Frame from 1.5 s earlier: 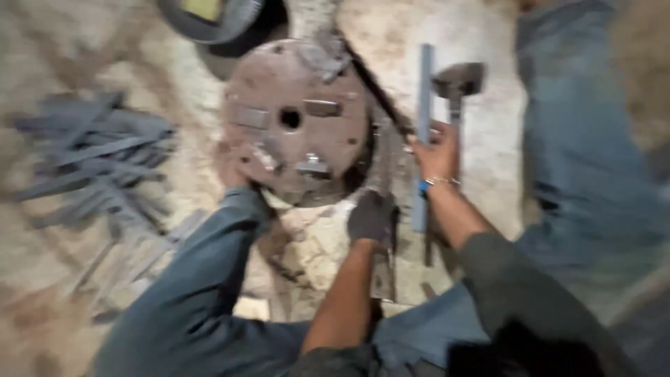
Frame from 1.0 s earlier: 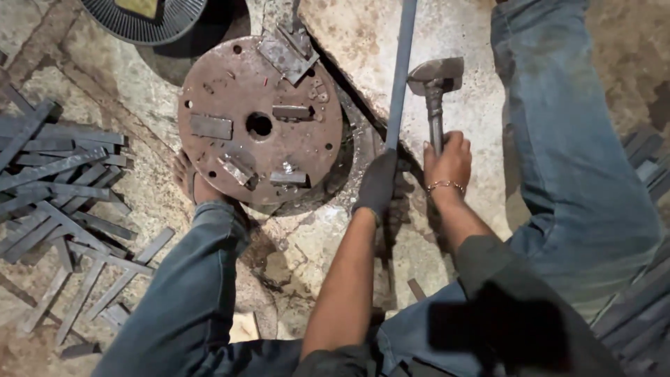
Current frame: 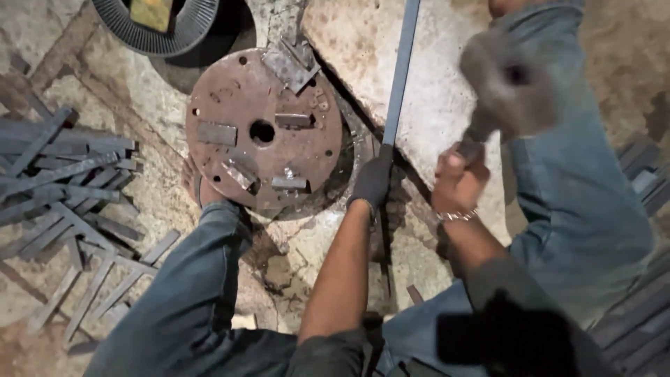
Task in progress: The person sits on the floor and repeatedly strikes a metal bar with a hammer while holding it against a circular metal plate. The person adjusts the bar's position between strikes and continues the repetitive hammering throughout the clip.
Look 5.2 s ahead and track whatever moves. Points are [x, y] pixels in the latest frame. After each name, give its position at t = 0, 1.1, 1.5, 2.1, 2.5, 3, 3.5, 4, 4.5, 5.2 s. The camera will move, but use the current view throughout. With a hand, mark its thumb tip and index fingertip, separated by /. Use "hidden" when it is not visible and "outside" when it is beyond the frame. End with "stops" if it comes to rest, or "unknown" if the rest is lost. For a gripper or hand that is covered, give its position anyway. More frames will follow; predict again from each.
metal-handled hammer: [485, 120] [413, 130] [451, 141] [412, 142] [414, 125] [422, 128] [448, 114] [448, 114] [448, 114] [438, 119]
blue-grey flat metal bar: [400, 79] [396, 144] [406, 98] [396, 128] [395, 146] [397, 140] [418, 119] [431, 122] [397, 116] [389, 121]
left hand: [386, 146]/[397, 175] [388, 196]/[402, 224] [396, 149]/[407, 181] [390, 182]/[400, 209] [392, 205]/[405, 230] [393, 199]/[401, 220] [433, 186]/[441, 198] [407, 193]/[403, 185] [391, 131]/[433, 146] [387, 181]/[395, 197]
right hand: [454, 153]/[450, 150] [414, 152]/[430, 162] [436, 173]/[446, 165] [412, 166]/[426, 175] [415, 145]/[430, 158] [421, 149]/[438, 163] [423, 129]/[421, 107] [428, 131]/[447, 122] [436, 131]/[451, 118] [433, 155]/[437, 159]

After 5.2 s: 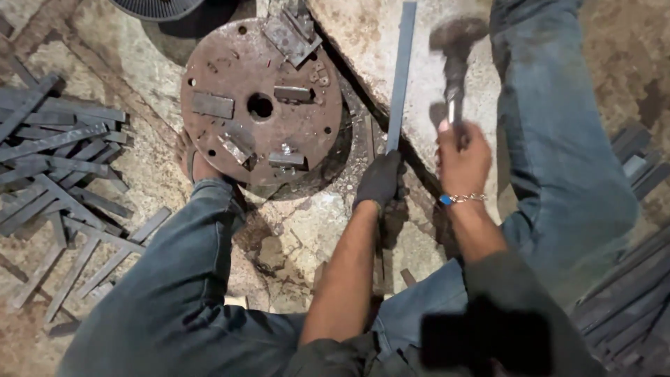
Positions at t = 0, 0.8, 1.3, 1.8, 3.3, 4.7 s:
metal-handled hammer: [454, 84] [532, 75] [517, 75] [509, 107] [469, 92] [437, 72]
blue-grey flat metal bar: [399, 89] [417, 80] [420, 85] [419, 62] [431, 30] [410, 110]
left hand: [392, 153]/[399, 170] [405, 156]/[401, 158] [404, 162]/[403, 163] [403, 130]/[403, 134] [428, 85]/[455, 93] [402, 178]/[409, 191]
right hand: [444, 125]/[447, 130] [468, 105]/[477, 105] [478, 118]/[488, 109] [478, 135]/[471, 152] [444, 124]/[434, 116] [427, 108]/[441, 119]

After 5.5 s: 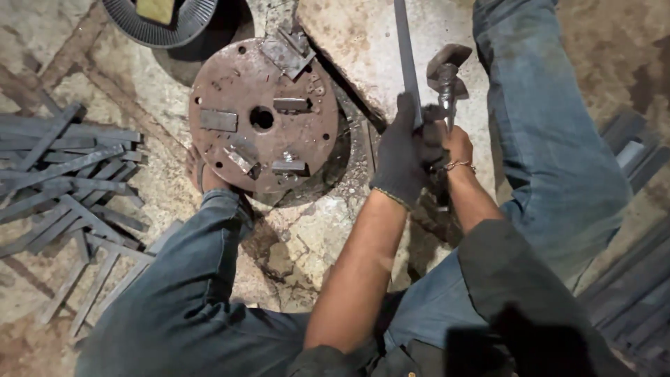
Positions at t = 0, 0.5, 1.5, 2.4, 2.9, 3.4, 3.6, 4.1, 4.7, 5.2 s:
metal-handled hammer: [447, 98] [447, 93] [417, 109] [430, 86] [421, 103] [429, 79] [432, 79] [435, 95] [424, 99] [412, 94]
blue-grey flat metal bar: [406, 50] [405, 51] [399, 76] [401, 112] [400, 106] [394, 46] [401, 47] [387, 80] [396, 100] [405, 143]
left hand: [405, 95]/[441, 114] [404, 99]/[428, 122] [394, 150]/[395, 153] [402, 189]/[403, 207] [405, 187]/[403, 191] [400, 85]/[427, 108] [406, 85]/[430, 112] [391, 145]/[397, 163] [403, 184]/[406, 181] [415, 227]/[413, 237]
right hand: [435, 119]/[434, 135] [438, 120]/[428, 131] [414, 137]/[431, 134] [431, 113]/[443, 122] [419, 132]/[432, 145] [430, 130]/[434, 149] [426, 129]/[430, 148] [426, 133]/[431, 147] [416, 136]/[430, 140] [414, 120]/[429, 128]

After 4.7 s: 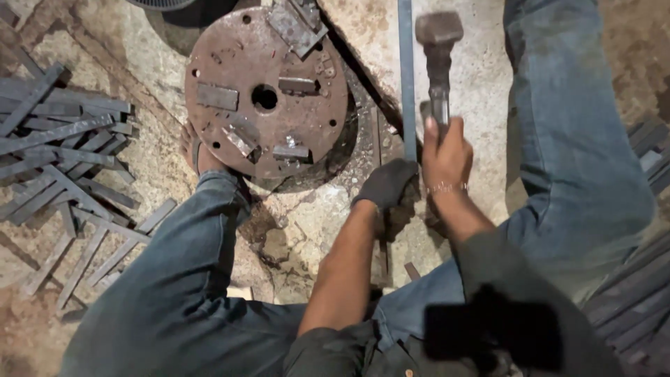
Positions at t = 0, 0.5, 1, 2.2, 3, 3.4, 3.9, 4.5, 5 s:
metal-handled hammer: [439, 84] [425, 78] [465, 71] [464, 84] [463, 86] [457, 69] [452, 90] [431, 97] [449, 65]
blue-grey flat metal bar: [407, 84] [413, 130] [409, 51] [415, 80] [432, 23] [407, 61] [413, 53] [412, 85] [419, 121]
left hand: [409, 172]/[410, 170] [417, 217]/[414, 227] [390, 120]/[412, 130] [414, 159]/[406, 176] [432, 82]/[455, 103] [401, 137]/[401, 151] [399, 120]/[398, 125] [399, 166]/[398, 180] [418, 216]/[401, 228]
right hand: [428, 123]/[440, 128] [425, 106]/[440, 116] [455, 101]/[447, 125] [450, 107]/[458, 123] [443, 114]/[442, 123] [439, 115]/[446, 120] [430, 128]/[442, 135] [420, 131]/[434, 135] [434, 104]/[448, 111]

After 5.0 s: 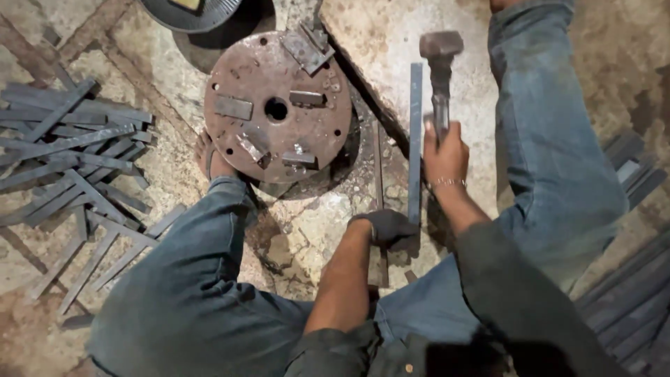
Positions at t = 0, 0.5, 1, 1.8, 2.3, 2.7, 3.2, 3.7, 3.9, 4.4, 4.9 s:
metal-handled hammer: [441, 94] [466, 108] [454, 105] stops
blue-grey flat metal bar: [416, 145] [419, 156] [407, 155] [457, 122] [433, 145] [426, 135] [425, 130] [424, 127] [423, 127] [447, 127] [423, 130]
rusty brown thin metal bar: [380, 199] [380, 199] [380, 199] [380, 212] [395, 158] [416, 143] stops
left hand: [416, 235]/[400, 247] [422, 243]/[413, 251] [408, 223]/[409, 227] [379, 203]/[372, 199] [397, 137]/[391, 125] [413, 113]/[407, 108] [406, 114]/[406, 113] [405, 113]/[406, 111] [405, 113]/[407, 112] [396, 109]/[403, 109] [404, 113]/[410, 115]
right hand: [428, 129]/[442, 135] [454, 139]/[472, 129] [401, 165]/[424, 154] [451, 143]/[450, 139] [435, 133]/[434, 137] [429, 130]/[428, 138] [428, 128]/[424, 135] [428, 127]/[425, 133] [427, 127]/[423, 132] [457, 124]/[437, 113] [425, 130]/[427, 123]

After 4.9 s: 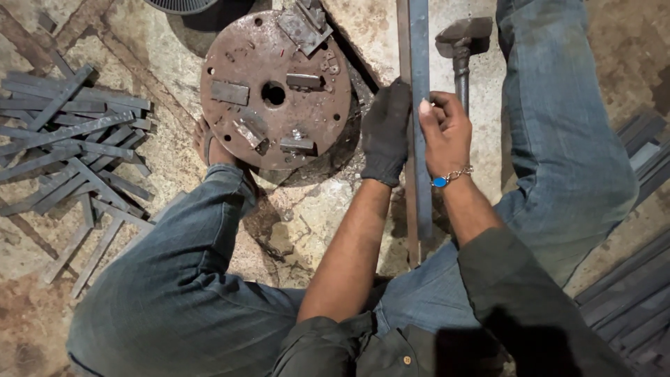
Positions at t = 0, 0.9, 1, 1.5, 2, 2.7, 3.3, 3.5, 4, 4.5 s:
blue-grey flat metal bar: [421, 107] [419, 107] [419, 107] [441, 110] [422, 107] [411, 112] [406, 114] [403, 114] [375, 116] [312, 99]
rusty brown thin metal bar: [408, 126] [406, 124] [406, 124] [401, 125] [399, 125] [398, 130] [368, 163] [356, 177] [337, 187] [337, 187]
left hand: [400, 88]/[407, 91] [398, 87]/[405, 91] [398, 89]/[405, 92] [394, 85]/[404, 92] [391, 86]/[400, 86] [391, 91]/[398, 94] [371, 150]/[369, 144] [366, 165]/[363, 169] [356, 160]/[359, 164] [307, 154]/[299, 155]
right hand: [423, 107]/[426, 100] [420, 105]/[424, 99] [420, 105]/[424, 100] [453, 94]/[445, 82] [424, 104]/[428, 88] [414, 110]/[415, 92] [408, 119]/[411, 108] [404, 120]/[409, 109] [372, 123]/[385, 121] [314, 110]/[319, 101]

